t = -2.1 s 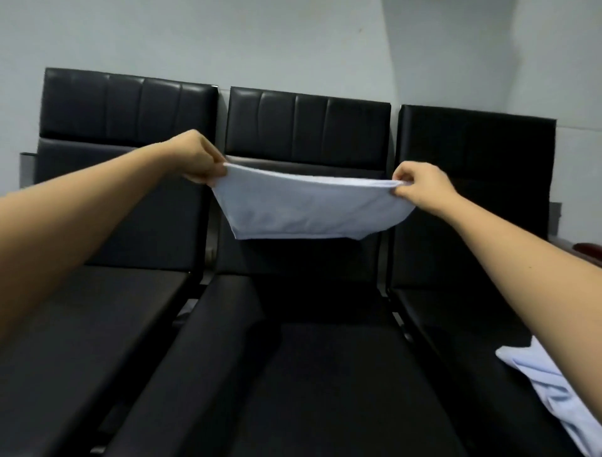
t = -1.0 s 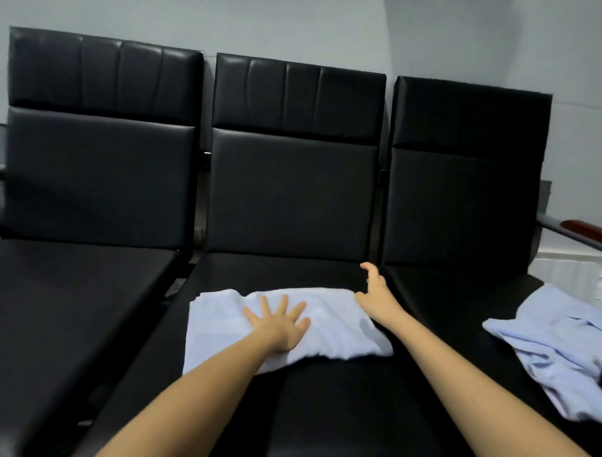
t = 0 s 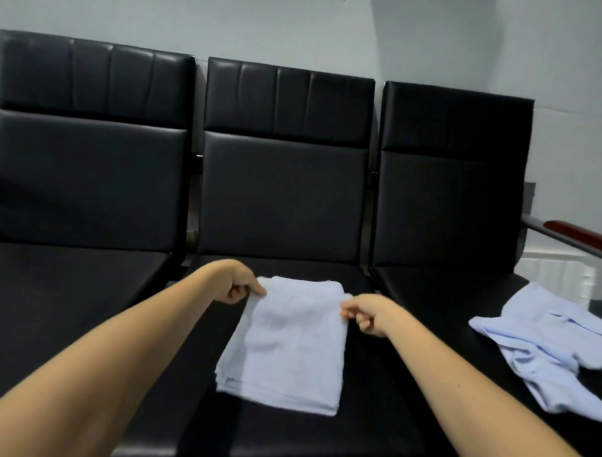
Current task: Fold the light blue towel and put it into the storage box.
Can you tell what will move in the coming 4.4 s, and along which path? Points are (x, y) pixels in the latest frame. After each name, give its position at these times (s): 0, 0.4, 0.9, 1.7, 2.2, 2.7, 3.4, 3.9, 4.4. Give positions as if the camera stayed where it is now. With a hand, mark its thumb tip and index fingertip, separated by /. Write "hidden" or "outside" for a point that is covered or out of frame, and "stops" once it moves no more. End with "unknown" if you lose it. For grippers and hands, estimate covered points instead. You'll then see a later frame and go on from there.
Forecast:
light blue towel: (290, 344) (309, 221) (294, 316) (327, 327) (516, 417) outside outside outside outside
left hand: (262, 298)/(254, 289) (270, 217)/(276, 206) (248, 305)/(244, 307) (312, 302)/(307, 303) (477, 359)/(457, 320) outside outside outside outside
right hand: (342, 309)/(344, 309) (354, 221)/(351, 208) (344, 319)/(345, 323) (345, 315)/(346, 311) (513, 365)/(507, 369) outside outside outside outside

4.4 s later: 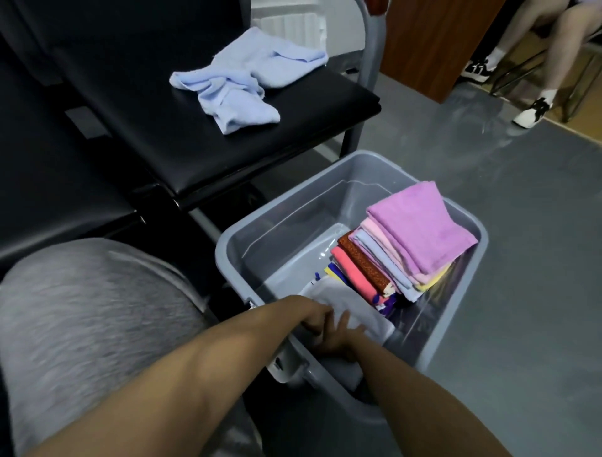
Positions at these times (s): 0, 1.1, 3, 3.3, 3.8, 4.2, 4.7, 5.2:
light blue towel: (348, 309) (318, 291) hidden hidden hidden hidden hidden hidden
light blue towel: (243, 77) (251, 73) outside outside outside outside outside outside
left hand: (319, 331)/(327, 312) (231, 107)/(243, 115) unknown
right hand: (307, 345)/(327, 309) (242, 131)/(235, 110) outside outside outside outside outside outside

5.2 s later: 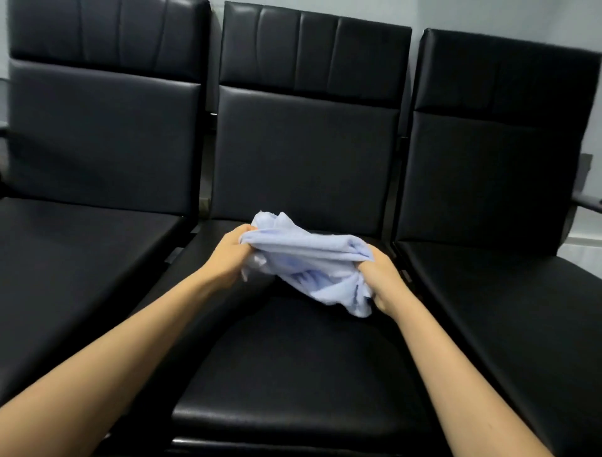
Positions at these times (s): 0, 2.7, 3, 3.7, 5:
light blue towel: (309, 261) (334, 133) (331, 284) (328, 296) (314, 319)
right hand: (346, 256)/(345, 266) (400, 121)/(389, 116) (392, 328)/(387, 327) (379, 237)/(386, 238) (366, 251)/(360, 253)

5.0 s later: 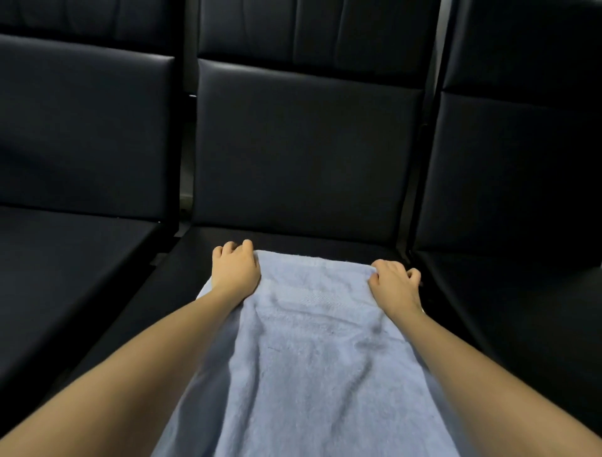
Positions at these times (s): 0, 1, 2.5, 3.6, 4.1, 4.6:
light blue towel: (315, 358) (319, 201) (252, 316) (307, 359) (307, 358) (317, 246)
left hand: (252, 250)/(248, 253) (216, 46)/(217, 43) (311, 320)/(293, 296) (266, 314)/(263, 325) (284, 317)/(269, 317) (277, 196)/(260, 198)
right hand: (380, 272)/(372, 272) (470, 69)/(448, 79) (369, 312)/(361, 285) (366, 326)/(372, 335) (360, 318)/(363, 324) (389, 199)/(405, 207)

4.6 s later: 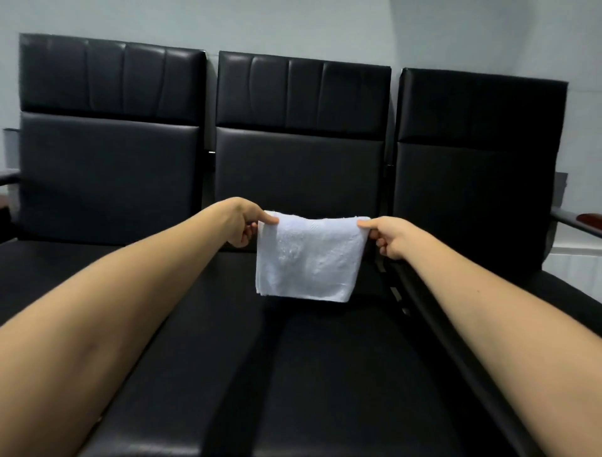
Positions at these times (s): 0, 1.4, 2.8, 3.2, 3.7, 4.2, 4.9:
light blue towel: (309, 257) (306, 332) outside outside outside outside outside
left hand: (280, 225)/(269, 226) (290, 312)/(265, 310) outside outside outside outside outside
right hand: (356, 223)/(365, 228) (322, 315)/(334, 323) outside outside outside outside outside

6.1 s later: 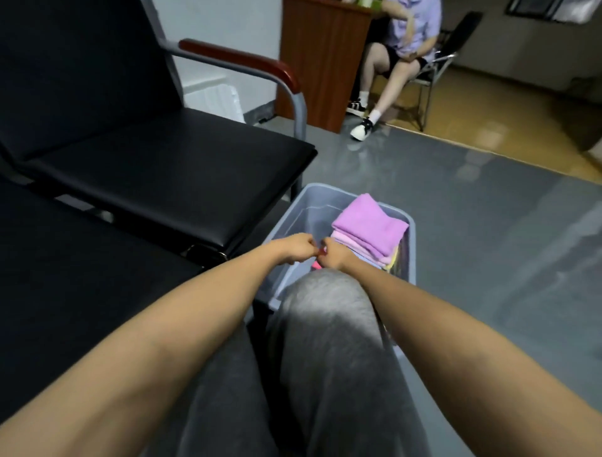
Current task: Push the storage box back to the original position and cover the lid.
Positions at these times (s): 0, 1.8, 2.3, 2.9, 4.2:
light blue towel: hidden (349, 314) (379, 312) (440, 268) (534, 82)
gray plastic storage box: (334, 250) (332, 271) (362, 259) (419, 196) (503, 29)
left hand: (317, 252)/(317, 255) (294, 215)/(278, 221) (300, 205)/(283, 218) (330, 125)/(306, 145) outside/(383, 14)
right hand: (317, 258)/(320, 250) (410, 260)/(421, 270) (433, 239)/(441, 254) (510, 188)/(516, 205) (580, 27)/(582, 20)

